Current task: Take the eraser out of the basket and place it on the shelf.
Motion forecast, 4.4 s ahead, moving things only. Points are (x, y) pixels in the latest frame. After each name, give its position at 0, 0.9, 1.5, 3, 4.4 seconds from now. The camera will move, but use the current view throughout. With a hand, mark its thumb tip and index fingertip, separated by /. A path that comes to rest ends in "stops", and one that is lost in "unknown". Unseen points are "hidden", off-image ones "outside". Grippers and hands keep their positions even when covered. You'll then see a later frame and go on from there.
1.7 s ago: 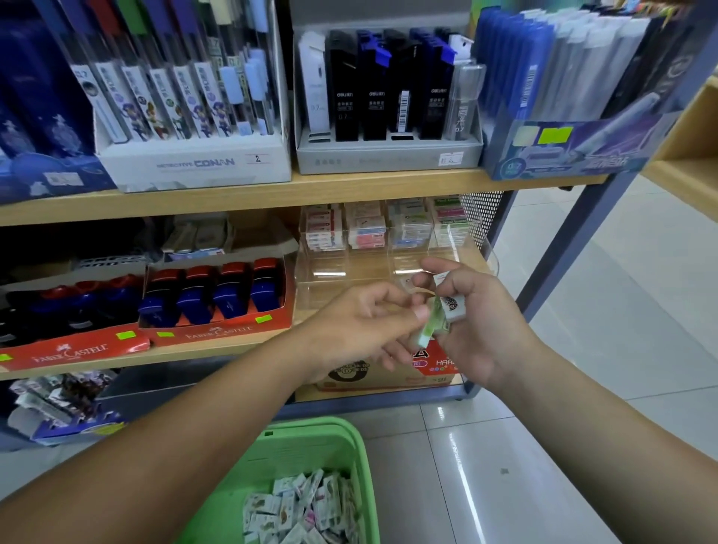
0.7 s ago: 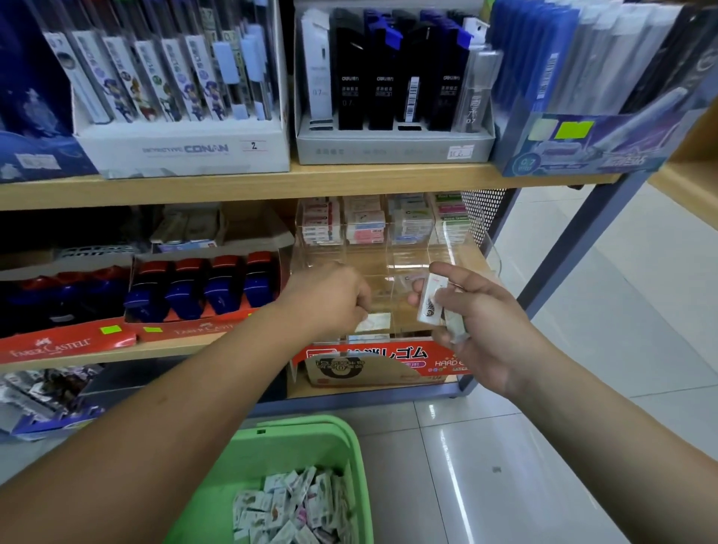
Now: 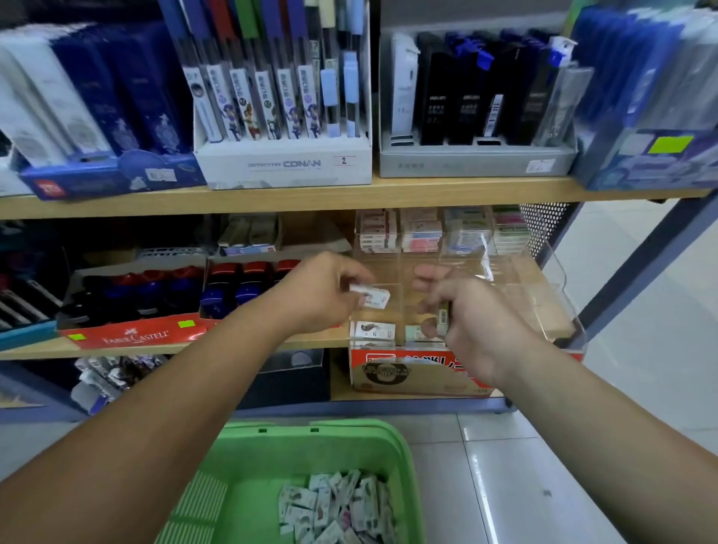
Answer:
white eraser with dark picture: (371, 296) (382, 316) stops
pale green eraser: (442, 322) (447, 293) (443, 291) (425, 314) (425, 314)
left hand: (371, 298)/(382, 280) (361, 315)/(370, 313) (438, 302)/(439, 289) (331, 391)/(328, 382) outside/(316, 537)
right hand: (420, 305)/(409, 274) (445, 294)/(444, 270) (455, 301)/(457, 293) (354, 447)/(361, 408) (332, 534)/(316, 517)

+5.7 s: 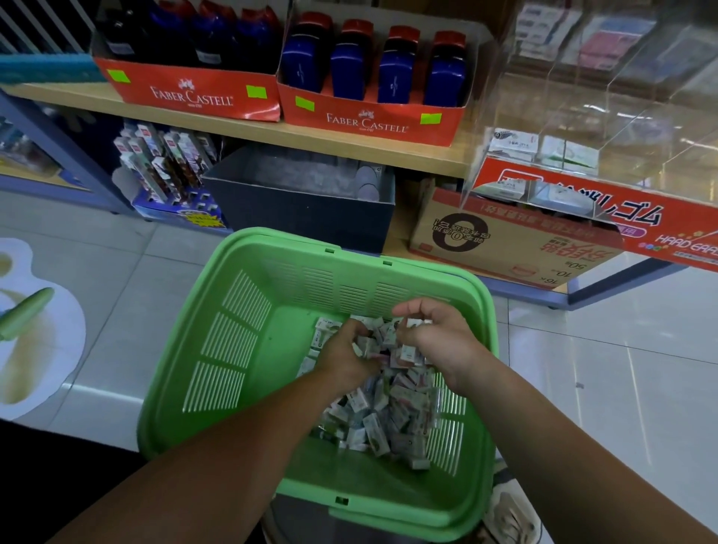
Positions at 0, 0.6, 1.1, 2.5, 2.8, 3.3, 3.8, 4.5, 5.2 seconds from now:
pink and white eraser: hidden hidden (456, 160) (675, 182) hidden hidden hidden hidden hidden
blue and white eraser: hidden (362, 321) (394, 210) hidden hidden (637, 146) (602, 118) (557, 82) (635, 76)
white printed eraser: hidden hidden hidden hidden hidden outside (637, 29) hidden hidden
pale green eraser: hidden hidden hidden hidden hidden (701, 44) outside (539, 68) (593, 34)
white printed eraser: hidden hidden hidden outside outside outside (684, 135) (641, 155) (672, 155)
white eraser with blue edge: hidden hidden hidden hidden hidden hidden hidden (679, 164) outside
left hand: (383, 361)/(369, 338) (402, 285)/(407, 272) (446, 101)/(466, 109) (694, 154)/(714, 158) (668, 176)/(687, 178) outside (631, 29)/(652, 12) outside/(626, 37) (650, 48)/(673, 41)
right hand: (397, 334)/(389, 313) (386, 302)/(397, 270) (494, 166)/(488, 156) outside outside outside (680, 64)/(676, 57) (623, 125)/(641, 83) (649, 72)/(635, 79)

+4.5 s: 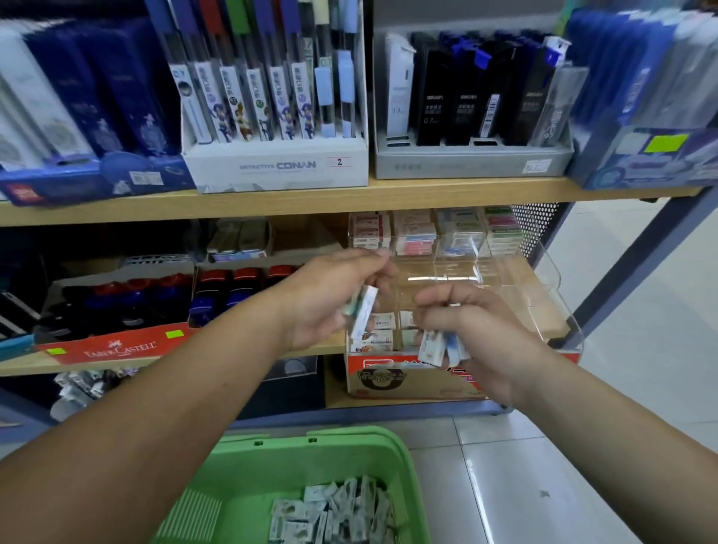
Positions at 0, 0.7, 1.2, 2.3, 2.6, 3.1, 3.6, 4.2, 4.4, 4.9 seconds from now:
blue and white eraser: (363, 313) (407, 302) (472, 315) (478, 337) stops
pale green eraser: (351, 305) (373, 285) (451, 289) (482, 287) (471, 291) (434, 295) (437, 297) (435, 316) (445, 329) (442, 337)
white printed eraser: (432, 347) (451, 341) (501, 321) (525, 315) (503, 315) (487, 319) (470, 321) (461, 324) (470, 316) (478, 313)
white eraser with blue edge: (454, 349) (497, 337) (527, 329) hidden hidden hidden hidden (509, 350) (523, 347) (528, 348)
left hand: (385, 256)/(397, 276) (407, 288)/(419, 280) (470, 301)/(471, 290) (503, 296)/(500, 307) (472, 248)/(473, 292) (450, 272)/(436, 281) (421, 292)/(434, 279) (423, 322)/(416, 307) (438, 340)/(432, 327) (430, 335)/(433, 334)
right hand: (416, 327)/(412, 305) (414, 298)/(414, 295) (504, 307)/(488, 283) (535, 283)/(538, 279) (517, 286)/(520, 280) (501, 290)/(505, 283) (484, 294)/(484, 286) (473, 307)/(474, 299) (487, 309)/(491, 300) (502, 308)/(498, 302)

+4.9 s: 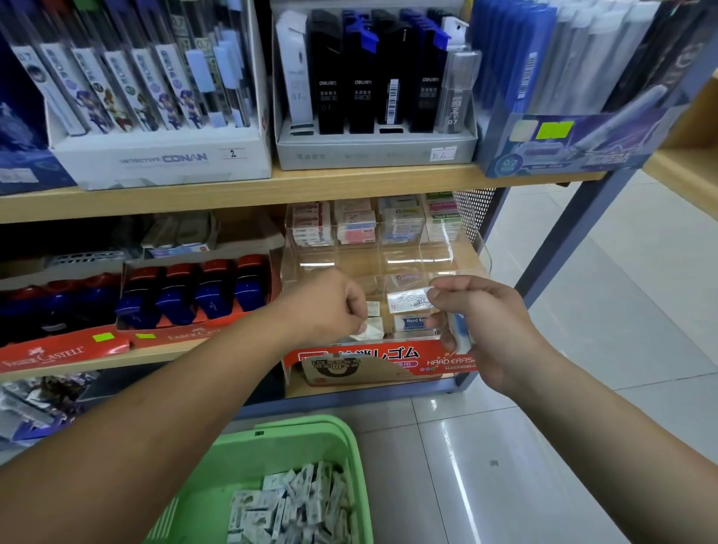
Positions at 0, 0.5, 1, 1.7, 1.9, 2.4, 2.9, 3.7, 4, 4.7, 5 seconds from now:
white printed eraser: (411, 301) (375, 300) (310, 302) (318, 313) stops
white eraser with blue edge: (459, 332) (427, 328) (353, 297) (357, 299) (357, 299) (367, 309) (369, 314) (360, 313) stops
small white eraser: hidden hidden (365, 286) (381, 305) (387, 303) (420, 304) (403, 386) (387, 470) (392, 479) (414, 497) (423, 522)
handful of white and pink erasers: hidden hidden hidden hidden hidden hidden hidden hidden (316, 495) (337, 486) (319, 486)
left hand: (365, 325)/(367, 324) (357, 288)/(374, 266) (306, 305)/(302, 296) (296, 300)/(317, 293) (342, 293)/(367, 265) (364, 311)/(368, 303) (367, 295)/(377, 292) (338, 463)/(335, 468) (332, 535)/(316, 464) (350, 509)/(341, 480) (329, 508)/(324, 497)
right hand: (429, 295)/(427, 289) (388, 288)/(389, 283) (347, 308)/(342, 275) (355, 297)/(368, 268) (361, 298)/(374, 269) (404, 283)/(417, 273) (401, 282)/(412, 273) (394, 475)/(408, 458) (400, 483)/(402, 471) (386, 447)/(406, 487) (375, 452)/(385, 492)

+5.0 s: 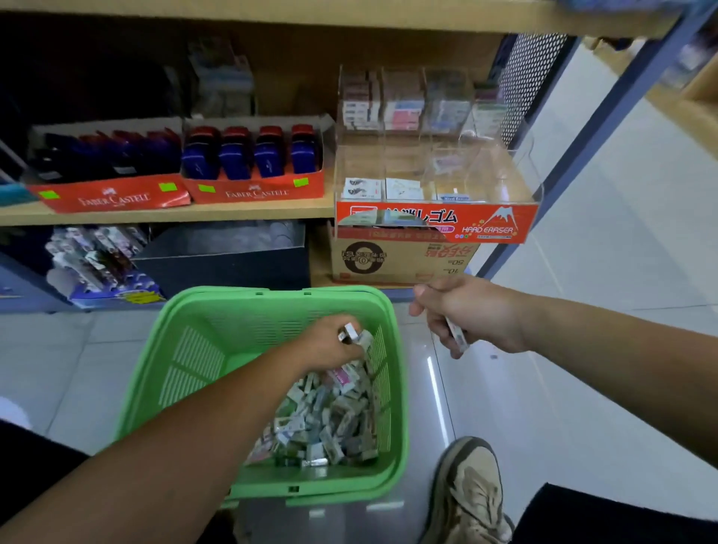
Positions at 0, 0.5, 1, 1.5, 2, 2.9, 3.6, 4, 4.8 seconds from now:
small white eraser: (455, 333) (418, 240) (413, 206) hidden hidden (355, 143) (346, 178) (371, 156) (351, 182)
white eraser with orange picture: hidden (354, 169) (368, 150) (366, 129) (346, 171) (355, 172) hidden hidden hidden
handful of white and pink erasers: (353, 335) (324, 239) (324, 214) (337, 210) (322, 210) (325, 210) (319, 197) (326, 200) (320, 183)
left hand: (361, 352)/(357, 343) (353, 197)/(343, 192) (342, 170)/(341, 168) (362, 153)/(358, 158) (330, 156)/(329, 154) (342, 153)/(342, 153) (320, 144)/(317, 145) (328, 148)/(326, 147) (316, 142)/(317, 138)
right hand: (416, 286)/(421, 318) (351, 186)/(357, 199) (369, 162)/(371, 171) (376, 149)/(375, 145) (349, 182)/(352, 178) (365, 140)/(346, 122) (343, 177)/(345, 170) (365, 166)/(358, 130) (356, 179)/(340, 158)

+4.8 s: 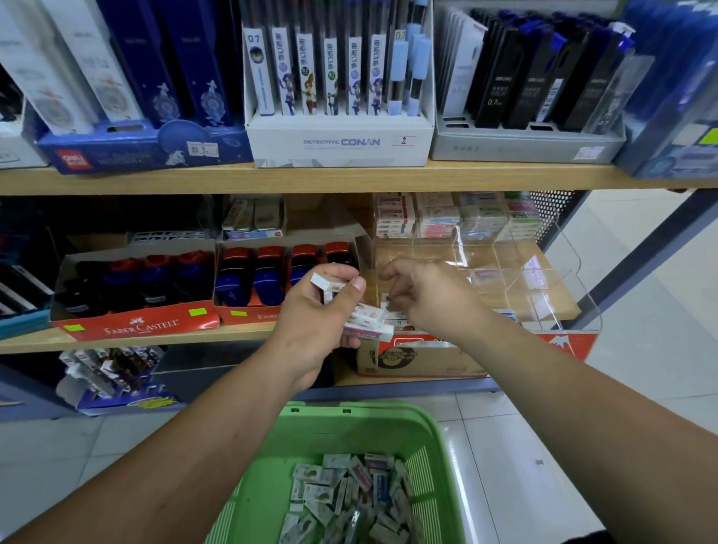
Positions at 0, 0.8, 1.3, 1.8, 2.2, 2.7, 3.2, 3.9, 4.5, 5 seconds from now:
handful of white and pink erasers: (366, 323) (398, 300) (431, 301) (455, 280) (452, 283) (459, 281) (449, 285) (472, 305) (466, 314) (455, 299)
white printed eraser: hidden (351, 318) (388, 322) (411, 275) (402, 299) (410, 296) hidden hidden hidden hidden
white eraser with brown picture: hidden (330, 270) (365, 295) (364, 268) (393, 283) (396, 279) (393, 277) (432, 272) (391, 286) (388, 268)
left hand: (362, 281)/(361, 276) (364, 259)/(368, 259) (403, 280)/(414, 284) (393, 271)/(396, 263) (392, 286)/(406, 279) (402, 286)/(401, 281) (421, 303)/(400, 280) (422, 280)/(417, 271) (398, 311)/(420, 284) (388, 268)/(401, 241)
right hand: (396, 303)/(379, 282) (405, 294)/(399, 282) (436, 302)/(431, 286) (461, 278)/(458, 262) (457, 277)/(457, 264) (462, 275)/(460, 263) (454, 279)/(439, 271) (442, 270)/(446, 280) (435, 280)/(446, 297) (445, 269)/(445, 289)

